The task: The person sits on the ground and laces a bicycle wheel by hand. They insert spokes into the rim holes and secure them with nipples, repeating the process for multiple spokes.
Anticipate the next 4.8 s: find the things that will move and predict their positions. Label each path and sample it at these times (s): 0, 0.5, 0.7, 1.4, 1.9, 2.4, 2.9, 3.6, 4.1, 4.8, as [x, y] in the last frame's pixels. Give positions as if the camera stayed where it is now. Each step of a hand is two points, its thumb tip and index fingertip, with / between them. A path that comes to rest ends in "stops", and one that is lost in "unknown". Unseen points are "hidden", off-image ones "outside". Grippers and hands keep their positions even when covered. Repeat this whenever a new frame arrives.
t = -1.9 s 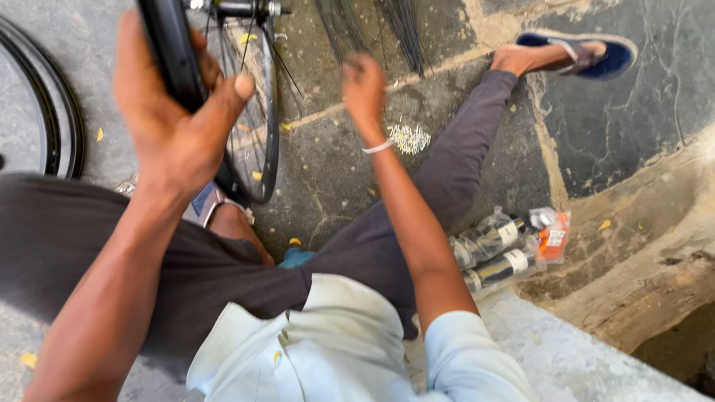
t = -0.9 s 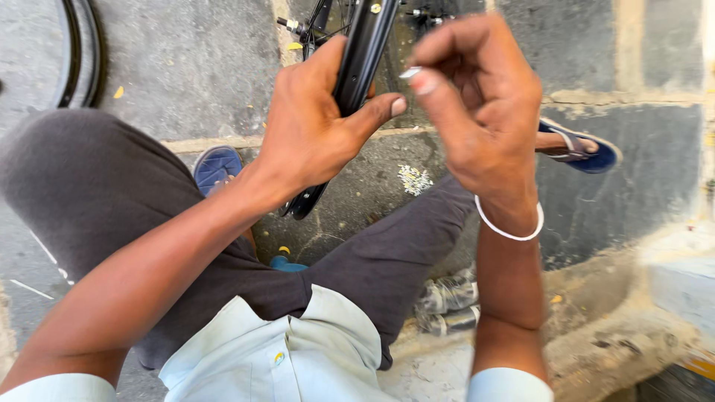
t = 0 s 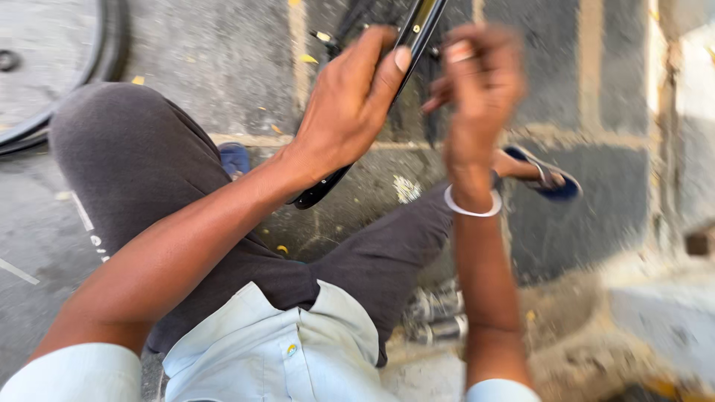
black spoked bicycle wheel: [374, 50] [378, 71] [388, 76] [390, 79] [394, 80] [395, 89] [380, 81] [411, 80] [415, 75] [377, 69]
left hand: [401, 64]/[391, 53] [378, 49]/[380, 15] [363, 41]/[362, 25] [363, 47]/[359, 20] [385, 60]/[376, 43] [410, 96]/[395, 55] [416, 101]/[397, 76] [441, 106]/[414, 85] [453, 118]/[428, 94] [439, 120]/[421, 91]
right hand: [431, 54]/[434, 33] [366, 62]/[342, 44] [356, 65]/[332, 64] [357, 84]/[351, 57] [376, 76]/[351, 66] [428, 70]/[421, 77] [382, 76]/[388, 63] [406, 191]/[408, 183] [483, 94]/[478, 88] [437, 89]/[437, 55]

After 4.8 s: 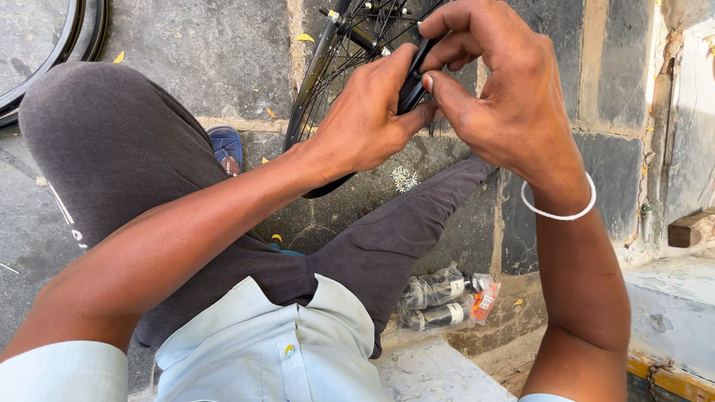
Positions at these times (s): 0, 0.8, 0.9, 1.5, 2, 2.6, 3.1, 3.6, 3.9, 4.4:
black spoked bicycle wheel: [371, 50] [382, 42] [386, 45] [394, 56] [397, 62] [408, 56] [389, 47] [415, 52] [410, 51] [392, 54]
left hand: [437, 107]/[417, 75] [369, 29]/outside [372, 29]/outside [364, 36]/[366, 4] [367, 34]/outside [404, 102]/[383, 55] [431, 103]/[407, 43] [423, 83]/[388, 39] [416, 83]/[382, 39] [415, 117]/[408, 66]
right hand: [437, 75]/[440, 37] [359, 45]/[338, 14] [357, 58]/[342, 21] [352, 41]/[324, 34] [349, 40]/[325, 28] [368, 95]/[359, 81] [380, 50]/[386, 35] [354, 66]/[363, 64] [357, 69]/[367, 59] [380, 74]/[376, 40]

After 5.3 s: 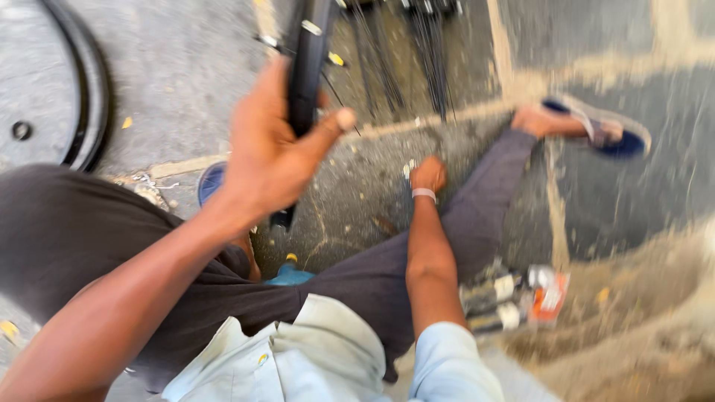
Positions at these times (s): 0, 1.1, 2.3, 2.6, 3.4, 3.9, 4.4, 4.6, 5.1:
black spoked bicycle wheel: [304, 56] [262, 80] [293, 49] [288, 48] [296, 48] [304, 38] [294, 95] [293, 71] [314, 44]
left hand: [350, 114]/[313, 99] [337, 123]/[308, 98] [276, 82]/[271, 25] [273, 78]/[268, 20] [306, 90]/[262, 26] [329, 89]/[303, 62] [315, 112]/[284, 79] [324, 115]/[285, 82] [340, 112]/[302, 94]
right hand: [417, 168]/[424, 167] [298, 100]/[287, 68] [299, 86]/[279, 54] [286, 116]/[281, 47] [324, 72]/[324, 60] [318, 58]/[323, 39] [432, 129]/[442, 125] [443, 153]/[454, 155] [441, 169]/[449, 165]

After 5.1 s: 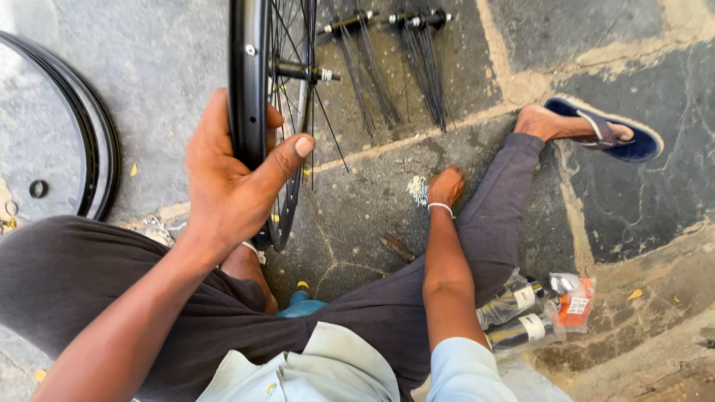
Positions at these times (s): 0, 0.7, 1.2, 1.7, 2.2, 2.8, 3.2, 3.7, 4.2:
black spoked bicycle wheel: [274, 76] [252, 92] [211, 116] [213, 112] [238, 92] [240, 87] [242, 86] [268, 85] [261, 85]
left hand: [309, 139]/[269, 125] [311, 136]/[270, 114] [304, 144]/[258, 112] [295, 140]/[261, 92] [234, 99]/[217, 44] [228, 104]/[216, 50] [224, 98]/[212, 44] [277, 122]/[266, 123] [297, 133]/[257, 95]
right hand: [444, 175]/[452, 169] [366, 102]/[369, 90] [252, 116]/[224, 83] [263, 112]/[238, 88] [275, 107]/[250, 78] [268, 107]/[249, 69] [257, 94]/[234, 70] [327, 111]/[324, 113] [319, 108]/[328, 102]

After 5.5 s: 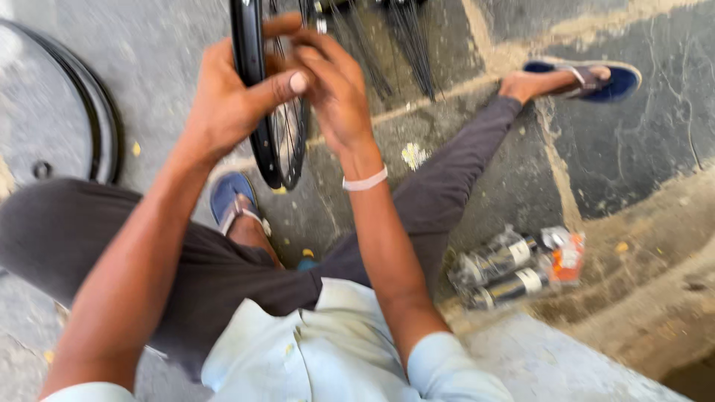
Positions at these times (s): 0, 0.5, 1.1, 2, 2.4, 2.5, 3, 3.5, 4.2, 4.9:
black spoked bicycle wheel: [274, 45] [258, 53] [264, 27] [236, 60] [238, 61] [237, 60] [259, 55] [248, 33] [252, 34] [277, 66]
left hand: [306, 87]/[292, 58] [288, 81]/[250, 67] [313, 75]/[280, 71] [325, 80]/[294, 72] [330, 85]/[297, 78] [331, 86]/[297, 80] [297, 54]/[279, 37] [244, 17]/outside [248, 21]/outside [307, 66]/[290, 55]
right hand: [302, 62]/[290, 48] [421, 136]/[422, 132] [412, 135]/[415, 134] [285, 66]/[270, 25] [286, 63]/[274, 25] [283, 64]/[276, 29] [322, 35]/[323, 9] [271, 59]/[254, 7] [274, 37]/[250, 16] [306, 54]/[308, 37]

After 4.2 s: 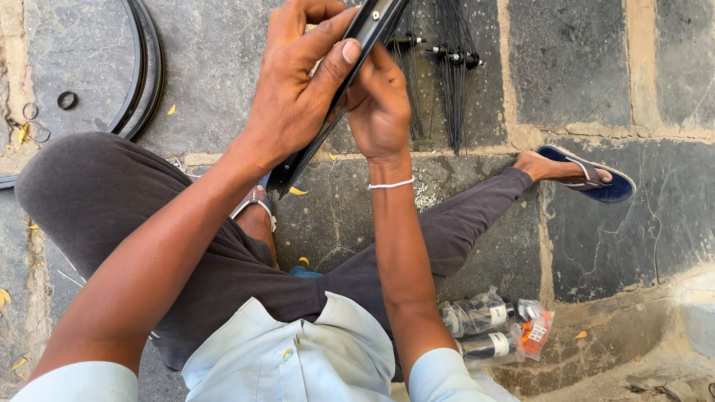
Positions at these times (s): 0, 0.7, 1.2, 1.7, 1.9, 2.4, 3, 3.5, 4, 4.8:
black spoked bicycle wheel: [349, 61] [341, 86] [357, 89] [376, 77] [368, 80] [338, 76] [348, 55] [363, 56] [364, 61] [371, 79]
small silver spoke nipple: hidden hidden hidden [471, 91] [393, 98] hidden hidden hidden hidden hidden
left hand: [356, 53]/[360, 12] [380, 99]/[364, 84] [394, 117]/[364, 97] [413, 121]/[388, 92] [408, 124]/[387, 91] [404, 127]/[375, 99] [351, 57]/[347, 22] [339, 56]/[341, 18] [337, 56]/[339, 16] [386, 143]/[369, 89]
right hand: [364, 68]/[345, 43] [365, 81]/[370, 66] [435, 184]/[436, 183] [472, 99]/[467, 96] [408, 90]/[414, 67] [381, 88]/[381, 58] [370, 66]/[351, 61] [352, 71]/[335, 43] [345, 85]/[332, 46] [378, 116]/[376, 101]

